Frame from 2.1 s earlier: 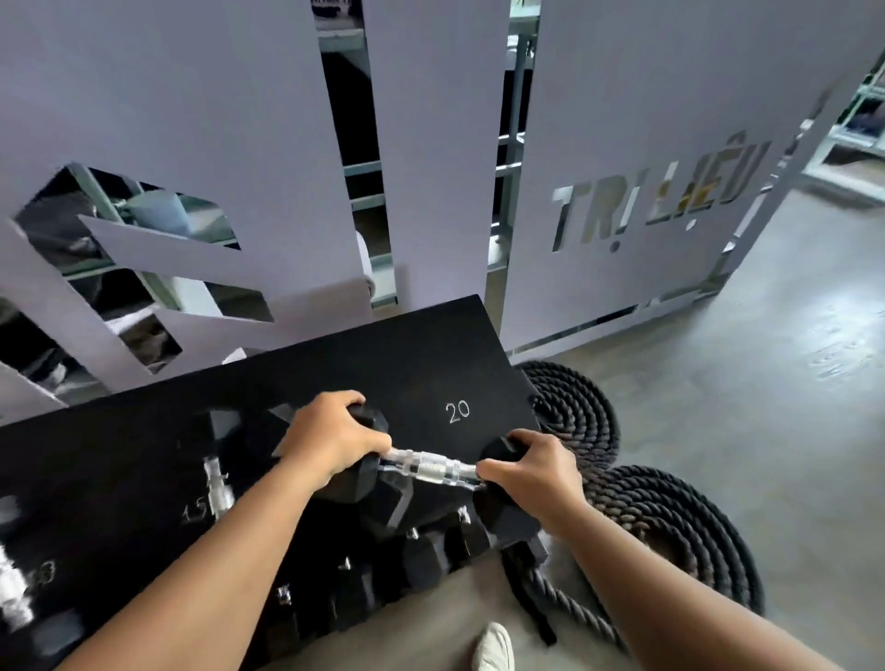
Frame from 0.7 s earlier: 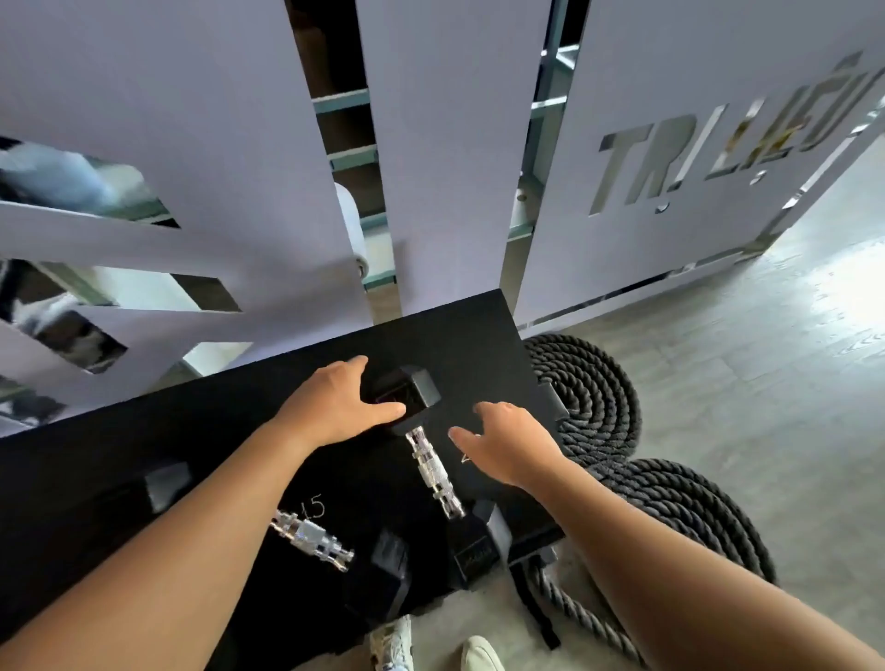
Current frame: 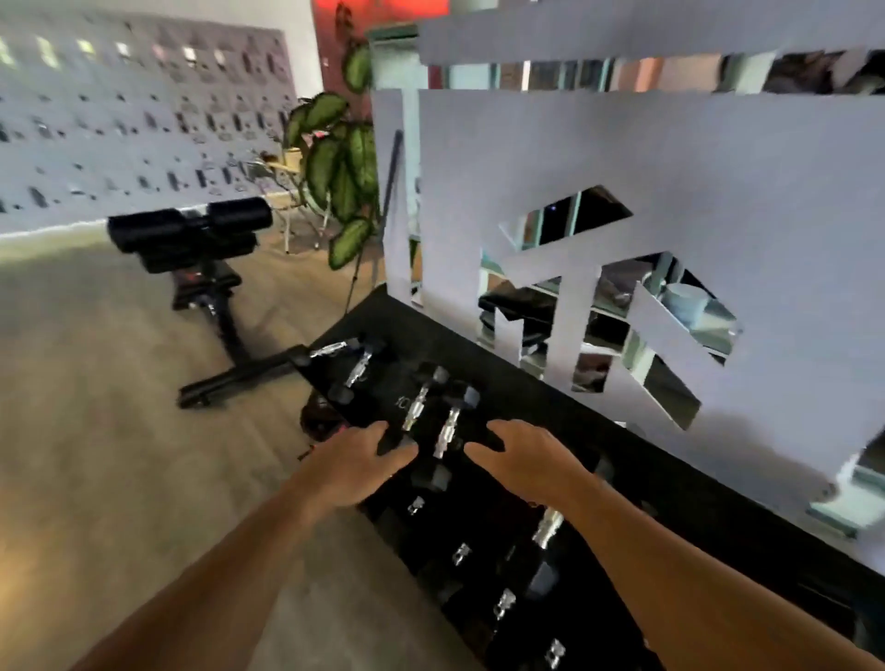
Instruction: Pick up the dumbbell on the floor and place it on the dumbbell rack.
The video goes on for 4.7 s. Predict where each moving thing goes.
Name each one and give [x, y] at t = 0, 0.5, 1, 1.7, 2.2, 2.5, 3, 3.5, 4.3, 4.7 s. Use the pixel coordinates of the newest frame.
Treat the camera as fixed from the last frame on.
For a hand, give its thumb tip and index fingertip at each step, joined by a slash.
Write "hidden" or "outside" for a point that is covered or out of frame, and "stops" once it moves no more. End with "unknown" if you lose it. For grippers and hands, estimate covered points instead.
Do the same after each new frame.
left hand: [399, 445]/[376, 430] outside unknown
right hand: [448, 443]/[472, 423] outside unknown

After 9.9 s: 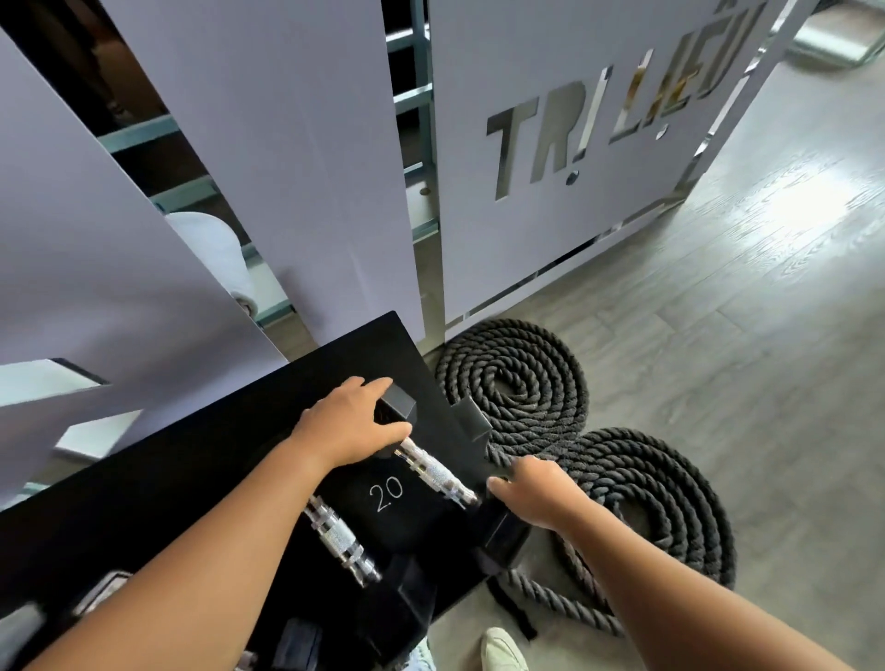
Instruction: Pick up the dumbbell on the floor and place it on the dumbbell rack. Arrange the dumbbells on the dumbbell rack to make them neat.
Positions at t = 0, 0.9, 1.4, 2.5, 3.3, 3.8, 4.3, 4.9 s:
black hex dumbbell, size 20: [436, 473] [442, 629] hidden hidden hidden hidden hidden hidden
left hand: [413, 425]/[387, 376] outside unknown
right hand: [488, 480]/[513, 493] outside/[72, 538] unknown

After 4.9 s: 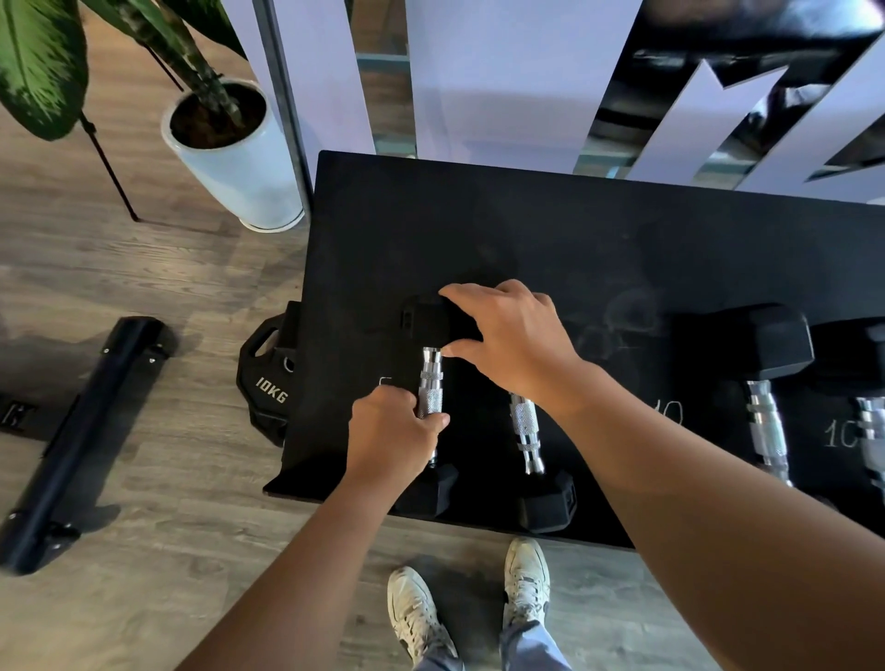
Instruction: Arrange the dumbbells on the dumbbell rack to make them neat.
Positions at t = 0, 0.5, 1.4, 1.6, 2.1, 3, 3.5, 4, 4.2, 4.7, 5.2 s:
small black hex dumbbell, size 5: [524, 422] [524, 422] [493, 406] [490, 404] [485, 406] [496, 413] stops
black hex dumbbell, size 10: [769, 433] [769, 433] [769, 433] [769, 433] [769, 433] [777, 434] [762, 431] [772, 434] [757, 433] [745, 430] [748, 432]
left hand: [439, 416]/[410, 437] [437, 412]/[394, 427] [495, 437]/[470, 445] [486, 423]/[455, 442] [488, 428]/[454, 455] [824, 464]/[777, 488] [784, 465]/[778, 480] [783, 466]/[769, 479] [766, 461]/[761, 483] [754, 463]/[755, 483] [762, 459]/[745, 479]
right hand: [442, 344]/[444, 287] [443, 349]/[446, 288] [495, 360]/[504, 310] [490, 357]/[501, 307] [486, 358]/[498, 298] [801, 396]/[791, 291] [782, 383]/[776, 310] [804, 384]/[820, 324] [789, 384]/[806, 317] [761, 380]/[780, 302] [777, 385]/[785, 298]

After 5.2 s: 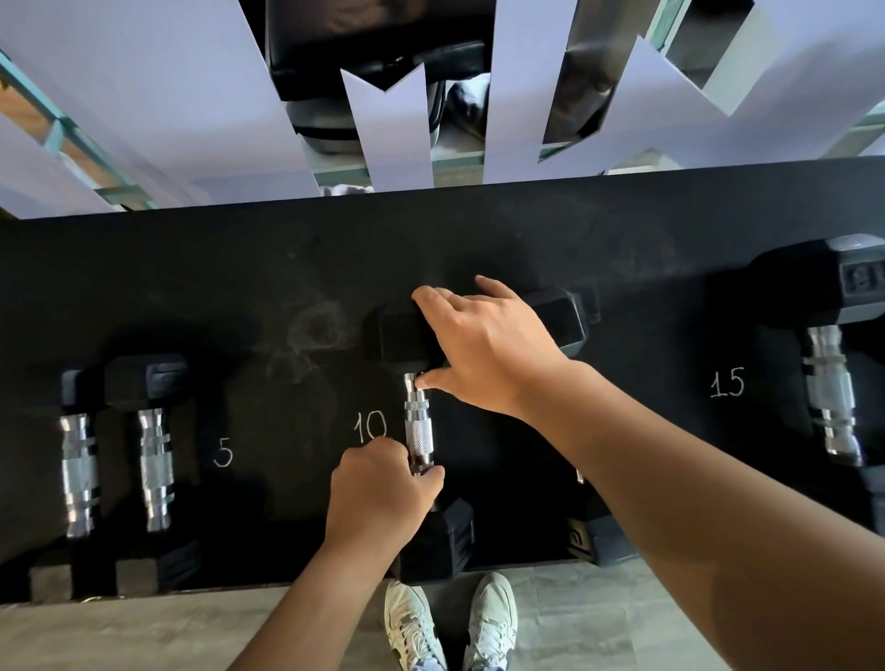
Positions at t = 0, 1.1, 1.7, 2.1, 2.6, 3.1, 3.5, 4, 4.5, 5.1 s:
black hex dumbbell, size 10: [567, 429] [514, 426] stops
left hand: [442, 456]/[405, 483] [525, 454]/[501, 475] [530, 455]/[493, 486] [645, 432]/[592, 454] [875, 426]/[839, 451] [853, 424]/[842, 454] outside outside outside outside
right hand: [418, 381]/[418, 292] [502, 371]/[509, 291] [492, 374]/[499, 286] [640, 323]/[649, 261] [856, 332]/[843, 233] [854, 320]/[841, 249] outside outside outside outside

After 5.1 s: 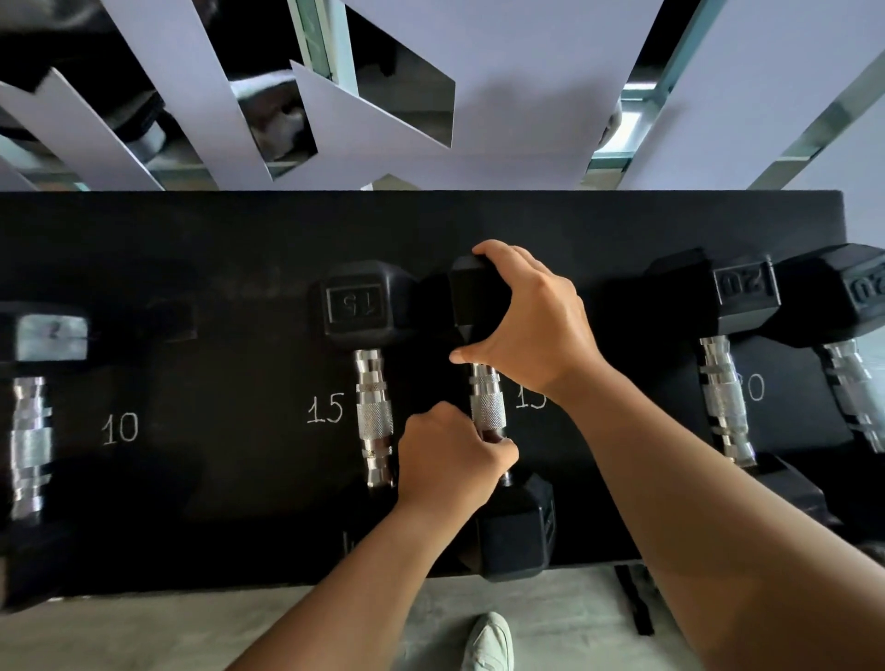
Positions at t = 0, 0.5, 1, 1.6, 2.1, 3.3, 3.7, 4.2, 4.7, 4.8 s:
black hex dumbbell, size 20: [857, 394] [857, 394] [857, 394] [857, 394] [857, 394] [857, 394] outside outside outside outside
left hand: [502, 432]/[467, 460] [403, 384]/[368, 413] [398, 386]/[367, 420] [411, 407]/[377, 438] [631, 396]/[574, 428] [745, 424]/[739, 438] outside/[875, 434] [863, 423]/[852, 438] [875, 429]/[855, 444] outside/[858, 443]
right hand: [449, 358]/[475, 254] [452, 360]/[467, 255] [367, 365]/[347, 256] [453, 352]/[459, 256] [616, 251]/[626, 187] [741, 326]/[724, 241] [836, 358]/[800, 254] [839, 334]/[831, 251] [842, 340]/[842, 244] [847, 323]/[843, 226]

